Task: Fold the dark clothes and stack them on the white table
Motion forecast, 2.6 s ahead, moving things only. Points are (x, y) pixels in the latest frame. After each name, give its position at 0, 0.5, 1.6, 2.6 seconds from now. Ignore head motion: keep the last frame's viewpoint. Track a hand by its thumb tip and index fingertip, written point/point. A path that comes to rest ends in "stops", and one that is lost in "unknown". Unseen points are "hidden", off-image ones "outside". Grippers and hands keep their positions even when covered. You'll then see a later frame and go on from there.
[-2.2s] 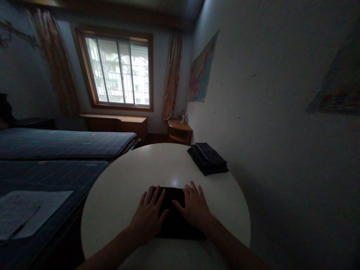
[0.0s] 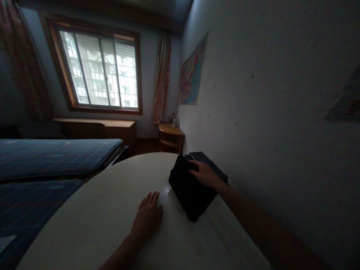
folded black garment: (190, 187) (204, 156) (208, 169) (208, 171)
left hand: (159, 206)/(158, 193) (160, 208)/(159, 194) (160, 208)/(159, 195) (162, 220)/(161, 201)
right hand: (190, 171)/(187, 161) (205, 144)/(204, 140) (193, 159)/(196, 156) (164, 217)/(170, 198)

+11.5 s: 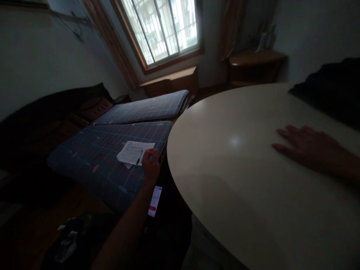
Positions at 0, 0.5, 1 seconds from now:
left hand: (154, 150)/(157, 153) (275, 133)/(272, 133) (270, 132)/(272, 130)
right hand: (275, 138)/(280, 130) (302, 125)/(299, 121) outside

